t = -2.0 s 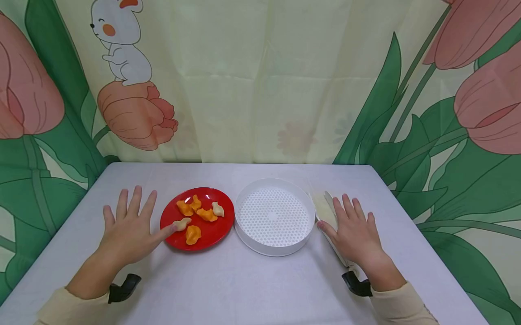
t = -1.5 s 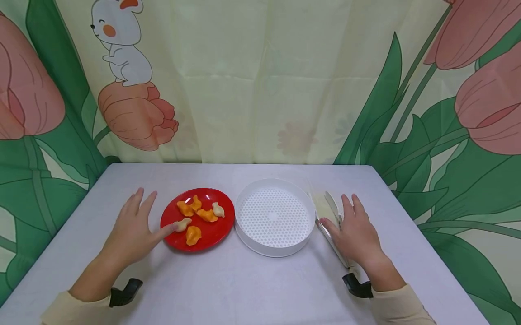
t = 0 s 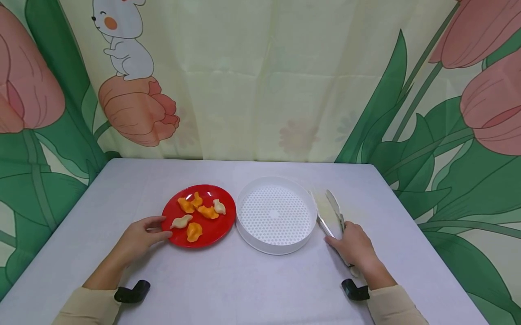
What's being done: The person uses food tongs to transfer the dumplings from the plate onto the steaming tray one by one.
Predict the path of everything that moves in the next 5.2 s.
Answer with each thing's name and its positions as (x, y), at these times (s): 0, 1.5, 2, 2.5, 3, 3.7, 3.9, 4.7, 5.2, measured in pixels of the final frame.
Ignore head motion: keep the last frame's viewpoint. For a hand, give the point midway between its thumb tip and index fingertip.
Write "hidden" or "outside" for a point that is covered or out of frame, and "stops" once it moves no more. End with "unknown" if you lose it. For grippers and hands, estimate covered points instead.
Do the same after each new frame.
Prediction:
metal food tongs: (335, 228) (295, 202) (263, 208) (250, 206) (245, 207) (256, 196) (268, 191) (302, 194) (304, 195)
white dumpling: (219, 207) (219, 207) (219, 207) (219, 207) (219, 208) (225, 193) (238, 187) (273, 188) (276, 187)
right hand: (339, 234) (306, 209) (273, 212) (259, 211) (254, 212) (266, 202) (279, 198) (311, 200) (314, 199)

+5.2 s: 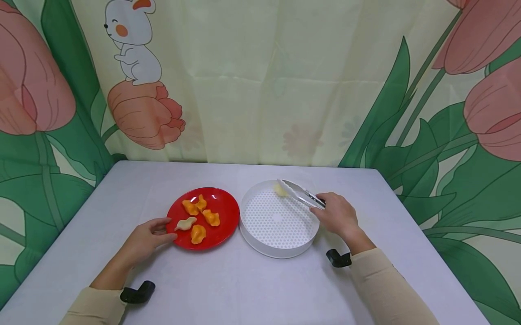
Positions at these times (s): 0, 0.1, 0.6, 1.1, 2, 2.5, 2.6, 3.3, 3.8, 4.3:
metal food tongs: (308, 198) (308, 198) (304, 192) (279, 204) (237, 231) (233, 232) (233, 232) (227, 233) (231, 229) (233, 232)
right hand: (317, 203) (317, 203) (314, 198) (290, 209) (250, 234) (245, 237) (244, 237) (241, 241) (245, 237) (244, 238)

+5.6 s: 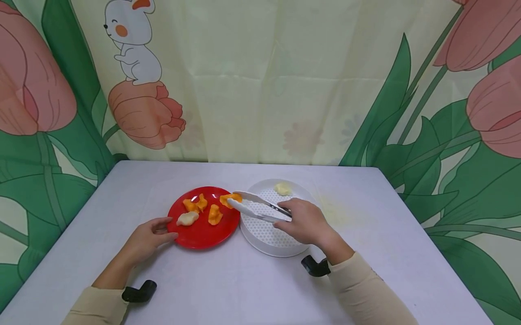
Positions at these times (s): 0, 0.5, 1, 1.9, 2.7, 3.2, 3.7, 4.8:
metal food tongs: (265, 209) (289, 201) (299, 202) (295, 199) (251, 218) (241, 222) (235, 226) (257, 209)
orange dumpling: (230, 200) (259, 189) (270, 190) stops
orange dumpling: (215, 215) (215, 215) (215, 215) (215, 215) (215, 215) (215, 215) (207, 219) (228, 196)
right hand: (278, 216) (301, 210) (310, 210) (304, 207) (262, 225) (250, 231) (246, 234) (267, 216)

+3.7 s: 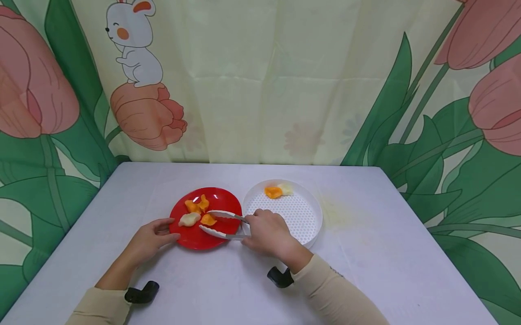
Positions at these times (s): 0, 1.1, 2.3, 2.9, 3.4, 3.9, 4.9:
metal food tongs: (236, 227) (259, 209) (288, 206) (289, 204) (288, 200) (269, 207) (236, 220)
orange dumpling: (208, 219) (228, 196) (265, 193) (267, 194) stops
right hand: (248, 235) (269, 216) (299, 214) (301, 212) (298, 207) (279, 215) (247, 226)

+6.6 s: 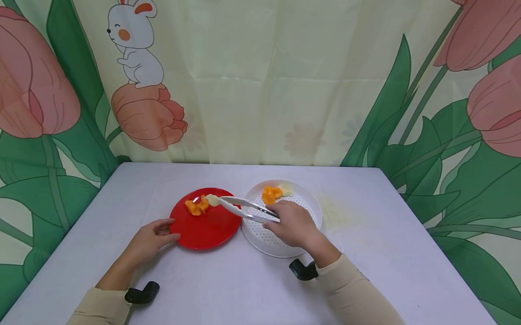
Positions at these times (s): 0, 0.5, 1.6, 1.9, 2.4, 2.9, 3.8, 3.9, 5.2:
metal food tongs: (253, 210) (282, 207) (296, 215) (297, 210) (284, 209) (259, 214) (235, 212) (233, 212) (244, 201)
white dumpling: (213, 200) (243, 192) (258, 201) stops
orange dumpling: (203, 204) (203, 204) (203, 204) (203, 204) (203, 204) (203, 204) (203, 204) (203, 204) (213, 188)
right hand: (266, 218) (295, 215) (306, 221) (306, 217) (295, 217) (271, 220) (246, 221) (244, 220) (255, 211)

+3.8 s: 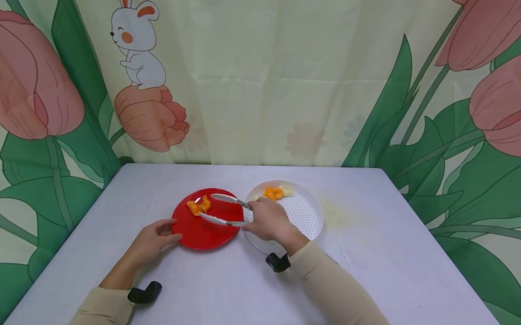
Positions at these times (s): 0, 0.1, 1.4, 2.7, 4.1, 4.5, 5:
metal food tongs: (236, 212) (234, 212) (245, 201) (289, 207) (286, 210) (286, 205) (265, 206)
orange dumpling: (205, 204) (205, 204) (214, 189) (254, 194) (254, 207) stops
right hand: (247, 221) (245, 221) (256, 211) (300, 215) (297, 219) (297, 213) (275, 213)

